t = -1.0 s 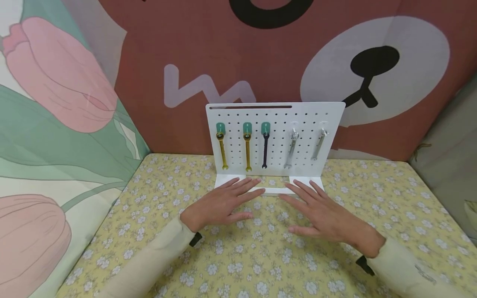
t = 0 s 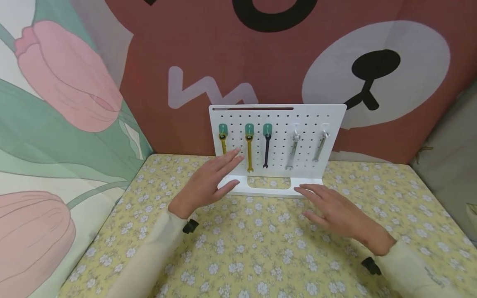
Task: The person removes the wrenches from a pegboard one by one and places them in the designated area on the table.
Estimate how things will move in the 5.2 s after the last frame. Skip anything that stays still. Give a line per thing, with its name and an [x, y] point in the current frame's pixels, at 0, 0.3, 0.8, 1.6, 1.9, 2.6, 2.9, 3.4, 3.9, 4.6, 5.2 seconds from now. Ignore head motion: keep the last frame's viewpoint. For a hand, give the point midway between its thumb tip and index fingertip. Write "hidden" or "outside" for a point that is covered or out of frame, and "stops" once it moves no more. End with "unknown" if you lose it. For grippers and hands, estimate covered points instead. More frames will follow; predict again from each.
left hand: [242, 171] [231, 152] [219, 127] [214, 108] stops
right hand: [302, 202] [306, 198] [311, 189] [320, 171] [324, 166] [323, 161] [322, 161] [319, 160] [317, 160] [315, 161] [318, 154]

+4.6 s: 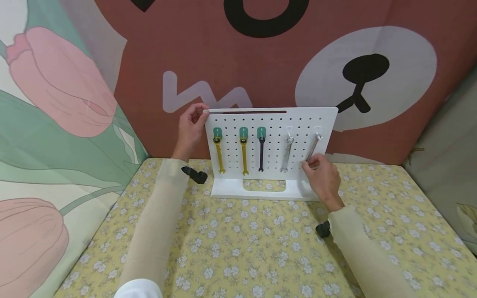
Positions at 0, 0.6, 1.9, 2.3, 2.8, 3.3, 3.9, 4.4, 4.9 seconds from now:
small silver wrench: [312, 150] [312, 148] [316, 157] [317, 159] [320, 161] [322, 160] [331, 158] [336, 165] [332, 177]
right hand: [309, 163] [312, 156] [313, 166] [315, 169] [320, 171] [324, 170] [333, 168] [337, 174] [336, 183]

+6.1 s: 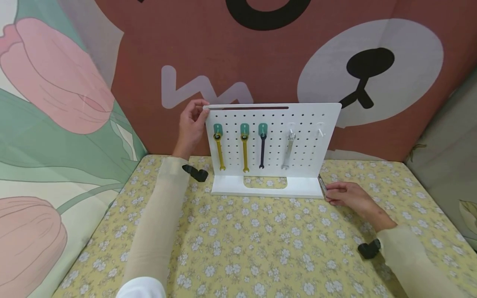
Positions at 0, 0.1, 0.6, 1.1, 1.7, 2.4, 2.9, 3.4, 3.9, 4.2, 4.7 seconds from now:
large silver wrench: [288, 151] [288, 151] [288, 151] [288, 151] [288, 151] [288, 151] [288, 151] [288, 152] [287, 154] [288, 156] [290, 161]
right hand: [328, 190] [327, 190] [328, 191] [329, 189] [316, 179] [295, 169] [291, 164] [289, 161] [287, 164] [287, 169] [290, 176]

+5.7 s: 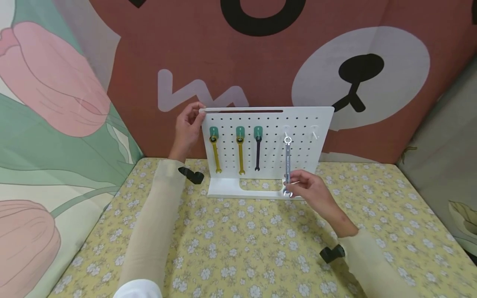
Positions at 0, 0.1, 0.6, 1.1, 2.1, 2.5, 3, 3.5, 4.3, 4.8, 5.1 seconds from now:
large silver wrench: [288, 166] [288, 167] [289, 167] [291, 165] [306, 178] [313, 182] [322, 188] [331, 191] [332, 193] [326, 191] [325, 191]
right hand: [289, 182] [289, 182] [291, 180] [293, 179] [310, 192] [318, 197] [327, 199] [336, 198] [337, 197] [333, 195] [331, 196]

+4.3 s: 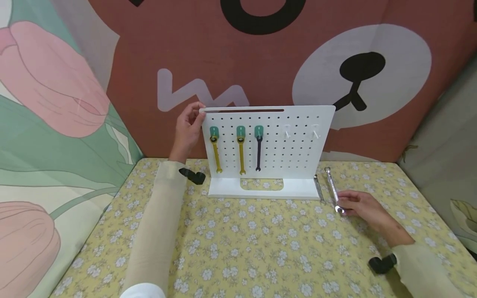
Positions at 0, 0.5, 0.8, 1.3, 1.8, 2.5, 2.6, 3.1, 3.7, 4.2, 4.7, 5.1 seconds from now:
large silver wrench: [334, 192] [327, 190] stops
right hand: [339, 196] [334, 195] [333, 195] [331, 197] [324, 193] [290, 184] [286, 181] [268, 169] [260, 165] [257, 171] [263, 173] [266, 174]

